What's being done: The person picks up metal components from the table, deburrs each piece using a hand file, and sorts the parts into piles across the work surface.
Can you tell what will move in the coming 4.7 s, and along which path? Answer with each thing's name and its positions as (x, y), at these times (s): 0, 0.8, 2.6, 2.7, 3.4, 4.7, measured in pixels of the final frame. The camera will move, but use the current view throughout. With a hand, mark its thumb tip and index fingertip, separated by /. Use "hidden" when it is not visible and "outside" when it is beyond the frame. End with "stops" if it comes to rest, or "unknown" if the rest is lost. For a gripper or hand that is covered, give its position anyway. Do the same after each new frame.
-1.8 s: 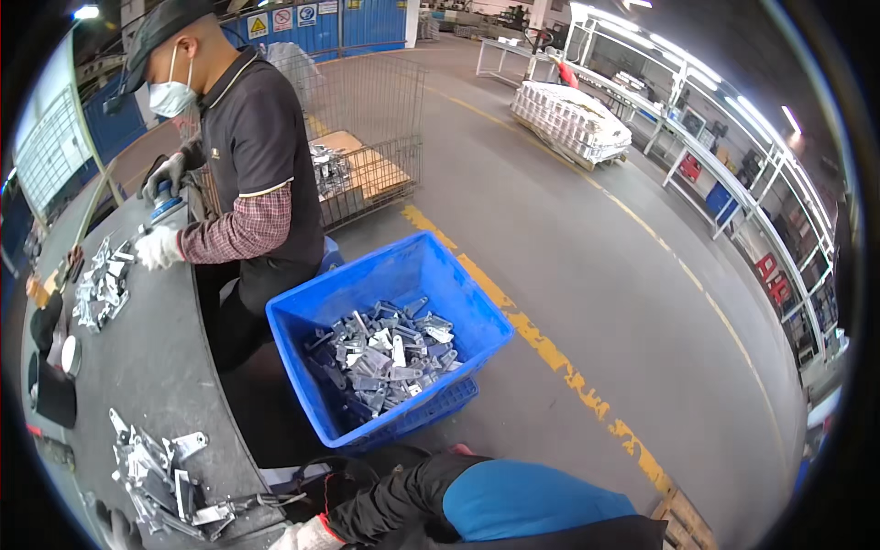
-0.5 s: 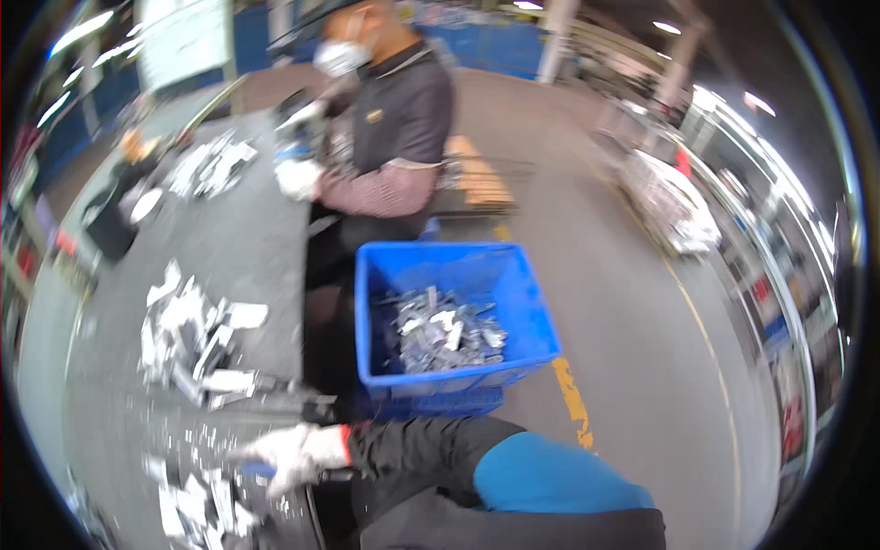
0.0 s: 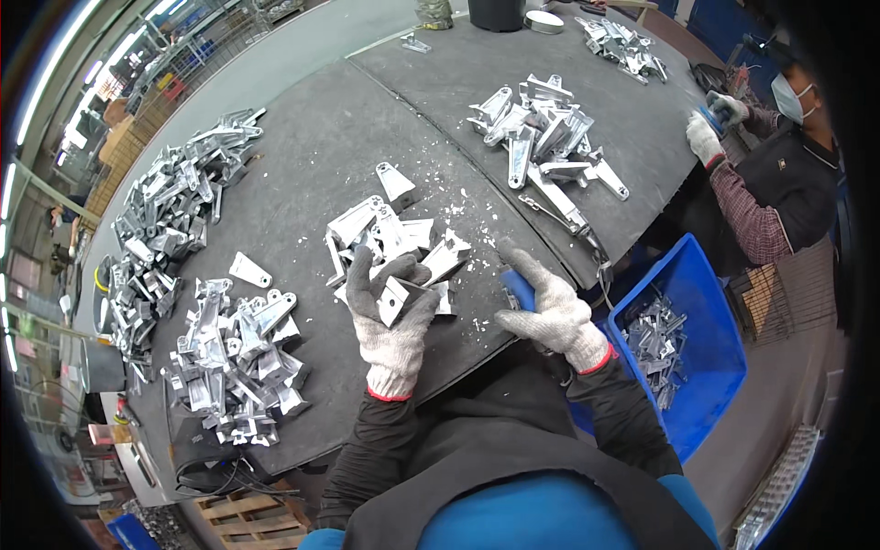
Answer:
flat hand file with blue handle: (512, 279) (478, 393) (493, 376) (491, 377) (488, 407) (492, 402)
tapered silver metal bracket: (397, 298) (434, 383) (447, 371) (447, 370) (433, 376) (435, 375)
left hand: (434, 294)/(366, 248) (449, 366)/(449, 346) (456, 362)/(454, 333) (457, 363)/(455, 332) (447, 360)/(444, 337) (449, 359)/(445, 337)
right hand: (498, 323)/(504, 252) (520, 437)/(490, 382) (529, 429)/(502, 382) (528, 426)/(500, 381) (534, 460)/(505, 409) (530, 446)/(504, 409)

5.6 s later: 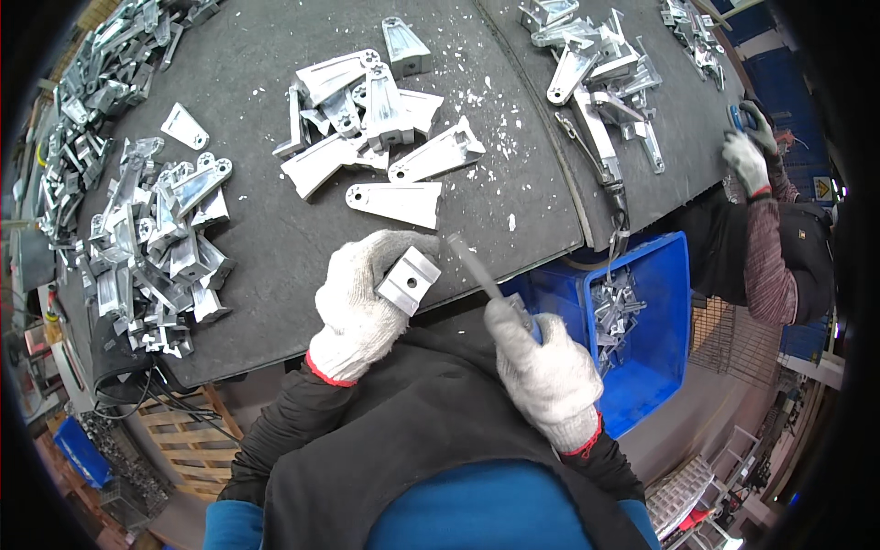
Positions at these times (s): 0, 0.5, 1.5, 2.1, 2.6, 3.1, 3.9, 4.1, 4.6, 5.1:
flat hand file with blue handle: (492, 289) (519, 235) (530, 225) (447, 312) (431, 331) (423, 361) (456, 299) (469, 273) (447, 339) (449, 334)
tapered silver metal bracket: (408, 280) (473, 191) outside stops
tapered silver metal bracket: (396, 202) (397, 225) (399, 269) (394, 301) (386, 301) (394, 302) (405, 274) (400, 277) (382, 290) (385, 289)
left hand: (419, 266)/(423, 242) (498, 221)/(492, 177) (411, 283)/(380, 266) (438, 300)/(420, 259) (432, 298)/(417, 269) (433, 295)/(421, 273) (438, 283)/(421, 252) (424, 277)/(408, 252) (421, 285)/(406, 258) (420, 286)/(405, 258)
right hand: (499, 353)/(509, 305) (519, 310)/(521, 243) (504, 302)/(537, 222) (473, 395)/(464, 322) (476, 382)/(432, 345) (470, 428)/(437, 347) (493, 356)/(456, 311) (497, 347)/(471, 292) (475, 392)/(450, 354) (484, 384)/(449, 343)

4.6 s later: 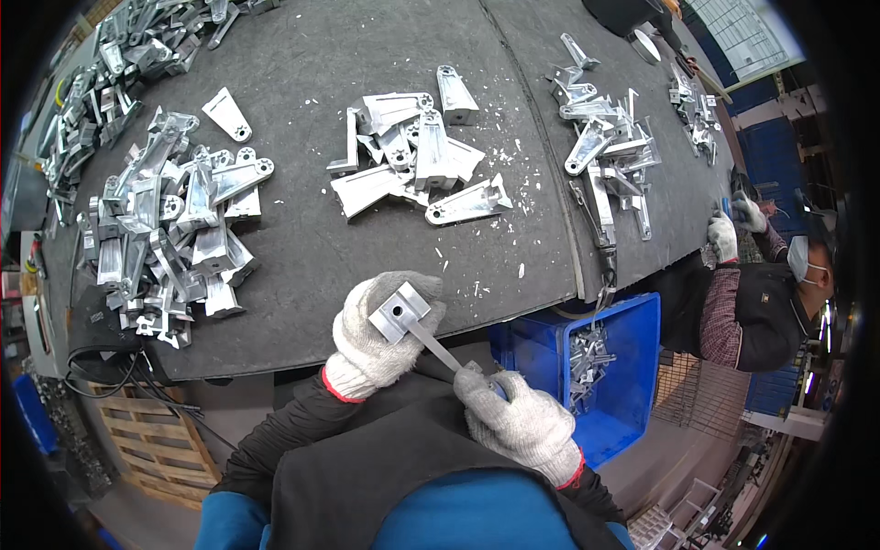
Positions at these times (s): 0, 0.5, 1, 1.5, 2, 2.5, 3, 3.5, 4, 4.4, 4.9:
flat hand file with blue handle: (452, 363) (454, 360) (441, 374) (454, 357) (462, 351) (473, 340) (543, 246) (528, 258) (542, 245) (542, 259) (493, 313)
tapered silver metal bracket: (399, 312) (400, 312) (401, 314) (403, 311) (409, 304) (418, 295) (402, 289) (581, 147) (572, 151) stops
tapered silver metal bracket: (469, 203) (469, 203) (469, 203) (469, 203) (469, 203) (469, 203) (469, 203) (469, 203) (475, 244) (481, 284) (405, 301)
left hand: (439, 312)/(429, 286) (437, 313)/(428, 286) (438, 312)/(432, 287) (439, 310)/(434, 286) (443, 307)/(437, 284) (446, 300)/(439, 277) (444, 297)/(432, 264) (622, 125)/(611, 83) (488, 212)/(483, 180) (449, 275)/(475, 248) (424, 292)/(425, 239)
right hand: (472, 414)/(457, 377) (479, 408)/(456, 367) (462, 446)/(454, 376) (475, 422)/(464, 370) (481, 403)/(469, 366) (491, 386)/(464, 357) (513, 325)/(550, 250) (499, 313)/(536, 242) (509, 312)/(545, 238) (505, 311)/(547, 248) (486, 397)/(510, 309)

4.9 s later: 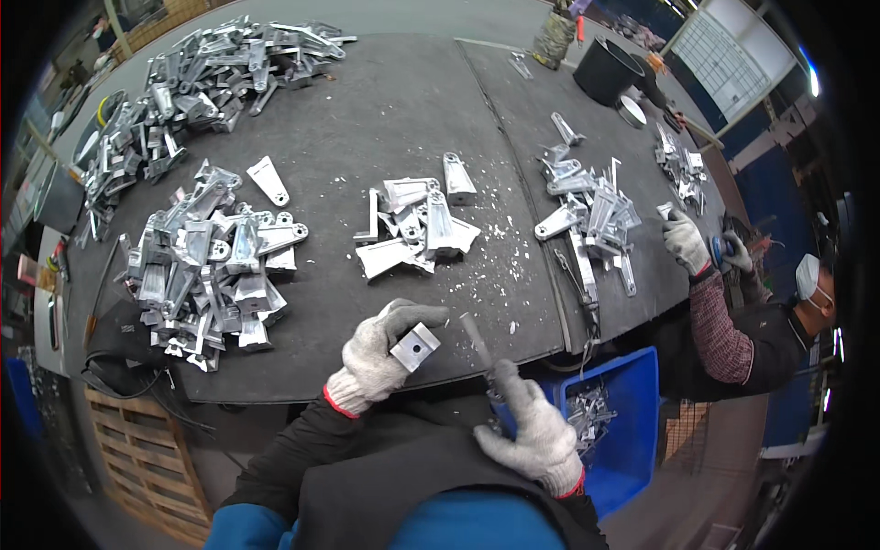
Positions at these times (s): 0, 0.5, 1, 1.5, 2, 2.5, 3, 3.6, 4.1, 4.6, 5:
flat hand file with blue handle: (488, 363) (456, 381) (450, 385) (456, 385) (469, 371) (480, 359) (457, 392) (449, 401) (451, 403) (462, 387) (463, 388)
tapered silver metal bracket: (414, 348) (424, 355) (428, 357) (433, 357) (434, 354) (443, 345) (423, 351) stops
left hand: (430, 343)/(432, 300) (440, 351)/(452, 326) (440, 358)/(455, 329) (438, 357)/(458, 331) (443, 353)/(455, 329) (442, 344)/(455, 326) (424, 355)/(448, 321) (432, 345)/(445, 319) stops
right hand: (482, 436)/(503, 359) (470, 448)/(470, 382) (474, 456)/(464, 393) (479, 448)/(472, 386) (480, 438)/(482, 376) (495, 413)/(483, 367) (475, 447)/(465, 403) (473, 460)/(461, 403) (477, 462)/(462, 406) (480, 449)/(470, 393) (479, 450)/(474, 396)

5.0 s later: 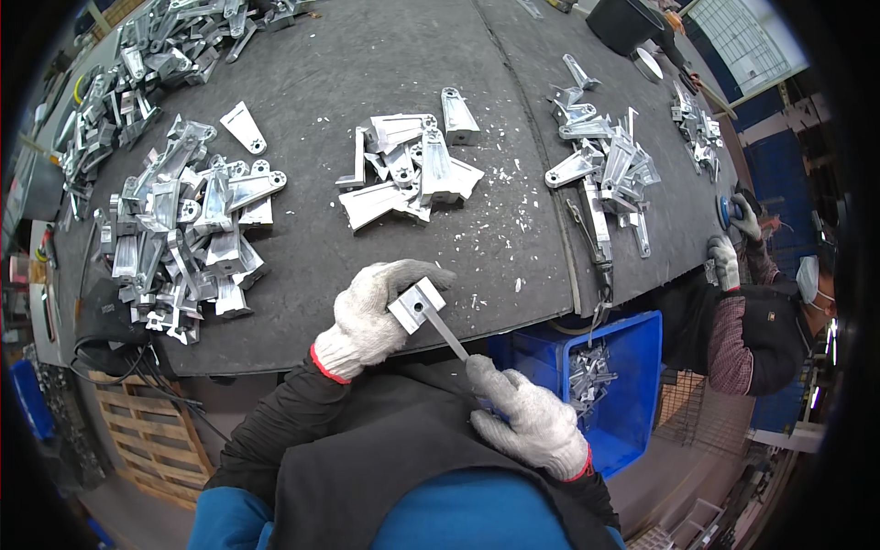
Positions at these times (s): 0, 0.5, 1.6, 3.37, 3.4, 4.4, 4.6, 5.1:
flat hand file with blue handle: (461, 352) (474, 342) (540, 263) (453, 346) (449, 349) (458, 346) (473, 324) (483, 314)
tapered silver metal bracket: (417, 305) (425, 301) (562, 138) stops
tapered silver metal bracket: (459, 115) (459, 115) hidden (424, 309) (423, 310) (429, 309) (428, 306) (436, 301)
left hand: (429, 300)/(445, 274) (430, 298)/(448, 277) (555, 121)/(558, 97) (444, 316)/(447, 285) (444, 316)/(447, 285) (443, 309)/(449, 283) (439, 309)/(448, 283) (432, 315)/(442, 275)
right hand: (477, 422)/(472, 362) (487, 389)/(470, 356) (511, 333)/(547, 266) (465, 418)/(467, 348) (466, 419)/(467, 349) (468, 413)/(472, 337) (482, 398)/(488, 329) (495, 382)/(483, 330)

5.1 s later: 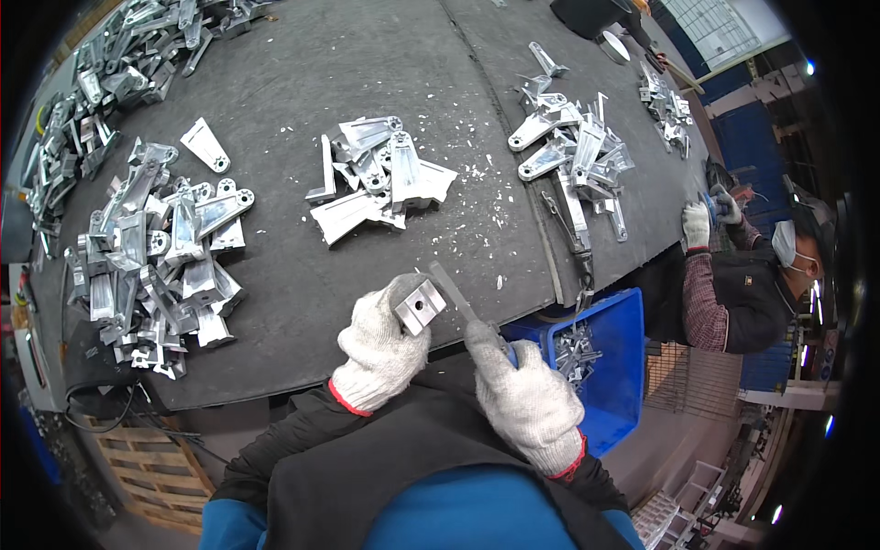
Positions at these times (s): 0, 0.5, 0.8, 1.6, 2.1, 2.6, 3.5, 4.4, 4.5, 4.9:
flat hand file with blue handle: (467, 313) (473, 333) (466, 336) (440, 367) (433, 388) (446, 362) (513, 271) (508, 274) (507, 271) (530, 294)
tapered silver metal bracket: (419, 307) (383, 324) (410, 326) (414, 336) (413, 340) (417, 334) (417, 282) hidden hidden hidden
tapered silver metal bracket: (407, 170) (407, 170) (407, 170) (407, 170) (407, 170) (407, 170) (407, 170) (407, 232) (408, 240) (408, 276)
left hand: (416, 320)/(422, 279) (419, 325)/(405, 264) (418, 317)/(414, 286) (423, 336)/(432, 298) (422, 342)/(432, 299) (428, 338)/(431, 296) (419, 305)/(428, 263) (398, 192)/(430, 159) (403, 190)/(440, 171) (389, 285)/(423, 230)
right hand: (486, 380)/(469, 330) (481, 405)/(482, 342) (478, 408)/(477, 345) (474, 416)/(451, 384) (473, 457)/(450, 385) (472, 433)/(460, 373) (501, 352)/(523, 278) (505, 348)/(521, 277) (501, 348)/(520, 277) (505, 365)/(542, 283)

